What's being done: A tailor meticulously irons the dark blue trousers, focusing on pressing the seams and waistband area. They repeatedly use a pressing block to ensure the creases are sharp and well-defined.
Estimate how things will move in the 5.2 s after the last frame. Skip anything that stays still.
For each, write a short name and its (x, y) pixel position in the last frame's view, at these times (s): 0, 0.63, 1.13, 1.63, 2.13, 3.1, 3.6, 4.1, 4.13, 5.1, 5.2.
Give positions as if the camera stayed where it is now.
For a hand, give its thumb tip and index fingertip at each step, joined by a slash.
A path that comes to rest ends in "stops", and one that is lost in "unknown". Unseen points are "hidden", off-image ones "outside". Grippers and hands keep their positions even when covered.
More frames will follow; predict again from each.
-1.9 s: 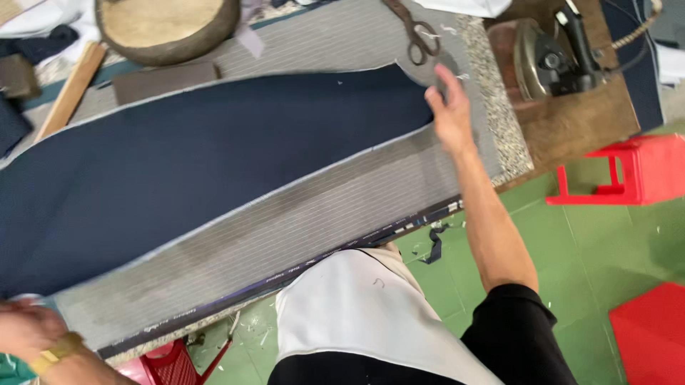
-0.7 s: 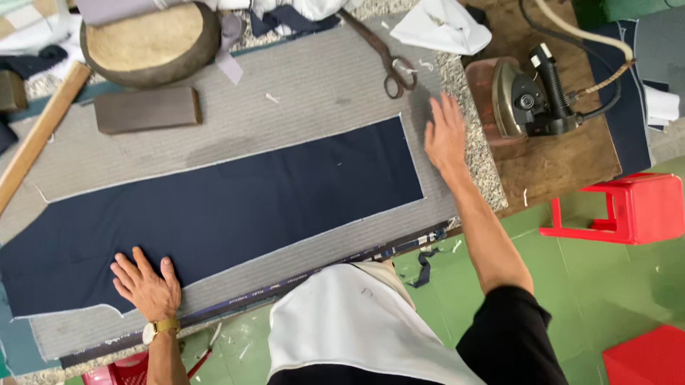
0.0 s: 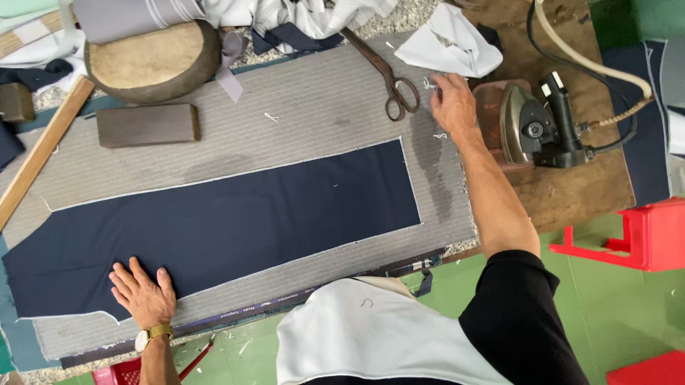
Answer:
large tailor's scissors: (387, 73) (387, 73) (387, 73) (387, 73) (387, 73) (387, 73) (387, 73) (387, 73) (387, 73) (389, 115) (366, 127)
left hand: (161, 269)/(131, 259) (157, 273)/(127, 261) (166, 266)/(134, 256) (70, 297)/(43, 296) (89, 251)/(62, 238) (217, 221)/(199, 197) (239, 259)/(223, 245) (199, 303)/(187, 299) (196, 304)/(184, 302) (189, 298)/(185, 303) (192, 298)/(187, 302)
right hand: (436, 91)/(432, 75) (453, 158)/(457, 162) (384, 186)/(397, 165) (349, 189)/(373, 162) (347, 185)/(365, 158) (397, 176)/(407, 154) unknown

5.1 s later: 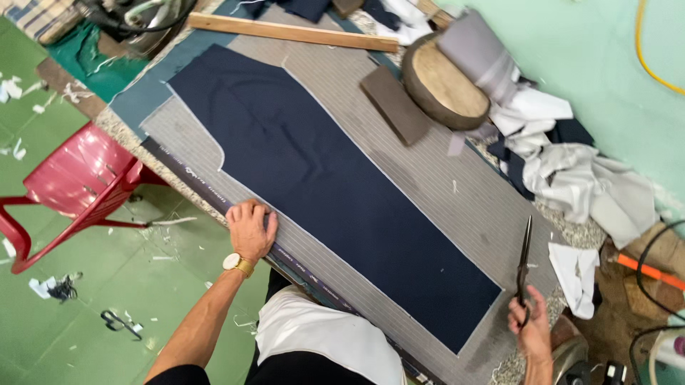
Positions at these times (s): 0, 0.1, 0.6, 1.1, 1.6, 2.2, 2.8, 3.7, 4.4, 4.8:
large tailor's scissors: (522, 273) (505, 263) (356, 120) (331, 87) (438, 199) (532, 226) stops
steam iron with black handle and cream hose: (578, 369) (578, 369) (578, 369) (578, 369) (578, 369) (578, 369) outside (350, 219) (287, 116) (282, 132)
left hand: (274, 215)/(266, 213) (275, 216)/(268, 215) (271, 221)/(266, 220) (273, 220)/(266, 218) (269, 211)/(264, 208) (356, 250)/(358, 234) (259, 241)/(248, 227) (222, 168)/(213, 158) stops
right hand: (511, 303)/(526, 288) (498, 294)/(507, 277) (360, 139)/(366, 128) (332, 114)/(338, 100) (425, 226)/(439, 212) (531, 257)/(544, 248) (597, 358)/(598, 378) (318, 209)/(335, 201) (271, 94)/(293, 101) (267, 117)/(288, 117)

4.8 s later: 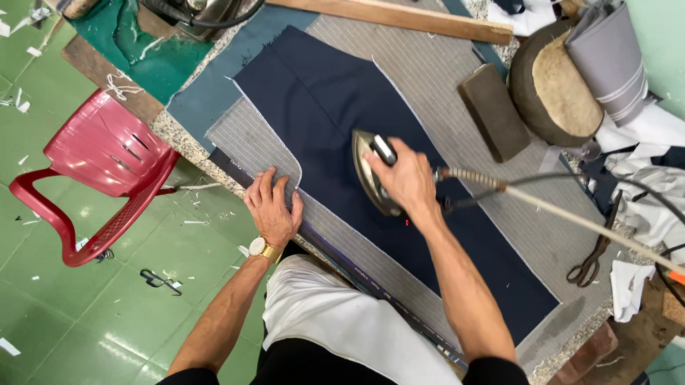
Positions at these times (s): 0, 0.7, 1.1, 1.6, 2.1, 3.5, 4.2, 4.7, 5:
steam iron with black handle and cream hose: (387, 174) (378, 189) (424, 235) (416, 140) (530, 297) (495, 311) outside (592, 378) (594, 370)
left hand: (296, 192)/(287, 178) (298, 194)/(289, 179) (297, 193)/(288, 179) (305, 191)/(299, 178) (312, 203)/(307, 190) (318, 203)/(301, 182) (307, 200)/(301, 188) (344, 211)/(342, 201) (371, 178)/(368, 157)
right hand: (367, 152)/(384, 145) (341, 193)/(352, 182) (400, 226)/(415, 215) (397, 110)/(401, 115) (559, 274)/(547, 283) (487, 302)/(483, 298) (619, 373)/outside unknown

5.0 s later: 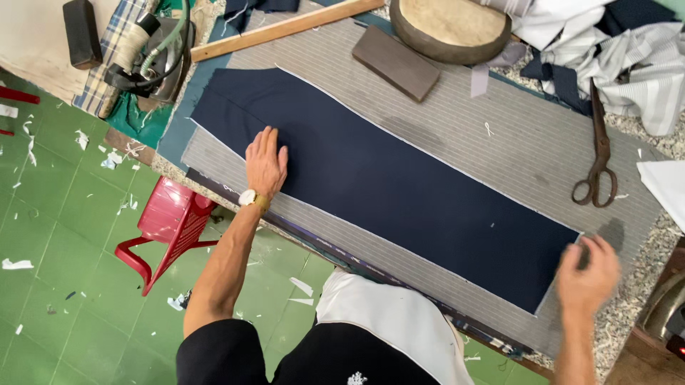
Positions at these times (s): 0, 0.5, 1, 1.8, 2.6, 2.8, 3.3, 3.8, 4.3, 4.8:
dark blue trouser panel: (375, 182) (375, 182) (351, 167) (388, 112) (363, 202) (363, 201) (382, 189) (383, 188) (386, 184) (369, 173)
left hand: (285, 147)/(277, 131) (230, 91)/(223, 78) (278, 76)/(287, 63) (201, 48)/(205, 35) (214, 188)/(223, 180) (213, 177)/(224, 170) (243, 102)/(243, 95) (252, 101)/(251, 94) (379, 181)/(385, 166) (428, 232)/(435, 207)
right hand: (578, 244)/(585, 239) (508, 206)/(537, 196) (538, 221)/(541, 210) (654, 235)/(651, 216) (515, 313)/(512, 305) (518, 310)/(520, 305) (551, 259)/(557, 259) (555, 246)/(564, 244) (457, 179)/(462, 184) (556, 276)/(579, 267)

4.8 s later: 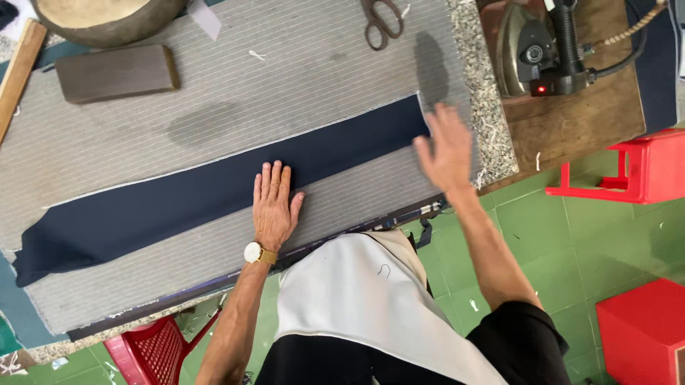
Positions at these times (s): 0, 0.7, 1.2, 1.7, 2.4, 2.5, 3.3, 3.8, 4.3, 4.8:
steam iron with black handle and cream hose: (541, 51) (541, 51) (532, 49) (550, 63) (384, 140) (391, 136) (379, 158) (265, 195) (304, 182) (373, 161)
left hand: (303, 191)/(288, 167) (331, 183)/(310, 154) (354, 179)/(335, 152) (354, 180)/(333, 149) (343, 181)/(316, 153) (321, 182)/(289, 159) (259, 208)/(224, 188) (177, 246)/(138, 233) (180, 254)/(145, 237) (171, 255)/(139, 238)
right hand: (417, 131)/(425, 109) (395, 158)/(392, 130) (540, 31)/outside (546, 24)/(563, 33) (350, 148)/(367, 132) (362, 147)/(379, 132) (355, 176)/(369, 158) (239, 235)/(253, 215) (282, 211)/(291, 195) (351, 171)/(369, 162)

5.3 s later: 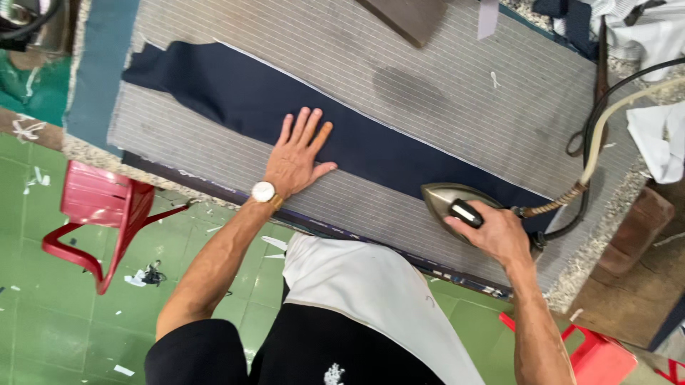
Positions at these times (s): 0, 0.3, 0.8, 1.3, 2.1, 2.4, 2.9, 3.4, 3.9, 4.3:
steam iron with black handle and cream hose: (473, 216) (400, 194) (328, 165) (296, 144) (298, 137) (297, 141) (309, 146) (421, 194) (427, 198) (472, 219)
brown rectangular pressing block: (407, 15) (407, 15) (407, 15) (407, 15) (407, 15) (412, 7) (311, 38) (312, 151) (316, 147) (344, 164)
left hand: (340, 167)/(332, 123) (311, 164)/(295, 123) (234, 146)/(225, 114) (233, 146)/(224, 114) (344, 28)/outside (380, 31)/outside (292, 81)/(279, 23) (287, 169)/(304, 121) (291, 169)/(307, 121) (321, 184)/(331, 138)
right hand: (449, 225)/(461, 211) (372, 202)/(383, 188) (292, 179)/(306, 160) (257, 156)/(272, 139) (237, 154)/(260, 143) (234, 154)/(251, 146) (252, 154)/(268, 147) (380, 202)/(389, 197) (382, 203)/(392, 195) (431, 229)/(436, 222)

